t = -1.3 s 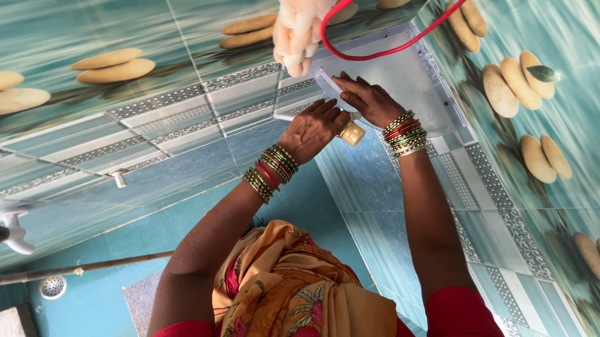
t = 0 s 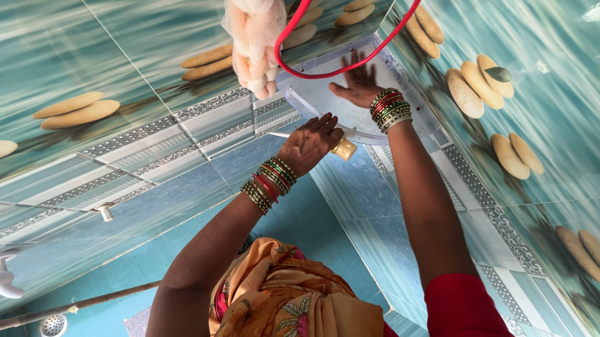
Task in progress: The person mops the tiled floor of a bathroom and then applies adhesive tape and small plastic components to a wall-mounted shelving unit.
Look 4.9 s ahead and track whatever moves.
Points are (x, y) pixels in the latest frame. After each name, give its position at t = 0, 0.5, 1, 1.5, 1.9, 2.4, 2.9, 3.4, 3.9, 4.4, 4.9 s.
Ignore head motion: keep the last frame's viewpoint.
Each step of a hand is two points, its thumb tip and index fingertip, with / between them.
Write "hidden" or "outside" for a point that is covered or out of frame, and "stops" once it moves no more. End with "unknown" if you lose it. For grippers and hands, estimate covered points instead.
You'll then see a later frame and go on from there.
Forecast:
white tube with gold cap: (341, 148) (344, 145) (340, 142) (339, 141) (335, 140) (332, 141) (333, 140) (330, 145) (329, 150) (337, 148) (333, 144)
left hand: (328, 144)/(335, 131) (330, 139)/(338, 127) (326, 136)/(335, 123) (324, 135)/(334, 122) (319, 133)/(332, 120) (316, 130)/(330, 119) (317, 130)/(332, 118) (318, 134)/(328, 123) (315, 140)/(328, 130) (322, 142)/(336, 131) (318, 137)/(332, 127)
right hand: (330, 90)/(344, 56) (321, 97)/(304, 81) (361, 108)/(349, 115) (363, 106)/(357, 115) (368, 113)/(369, 115) (403, 157)/(393, 141) (408, 151)/(405, 139) (357, 117)/(386, 104) (334, 88)/(356, 61) (310, 91)/(304, 81) (324, 95)/(312, 93)

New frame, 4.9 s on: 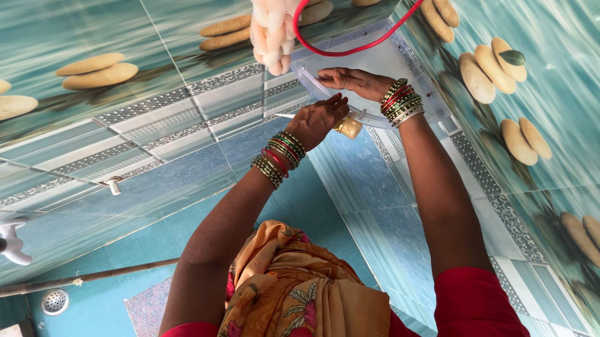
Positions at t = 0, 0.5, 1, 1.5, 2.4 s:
white tube with gold cap: (346, 125) (325, 115) (327, 102) (341, 99) (342, 100)
left hand: (330, 119)/(344, 108) (304, 104)/(321, 94) (309, 101)/(314, 93) (324, 105)/(327, 91) (326, 106)/(329, 93)
right hand: (336, 74)/(321, 74) (344, 88)/(332, 95) (354, 103)/(353, 98) (338, 129)/(340, 119) (406, 141)/(408, 120)

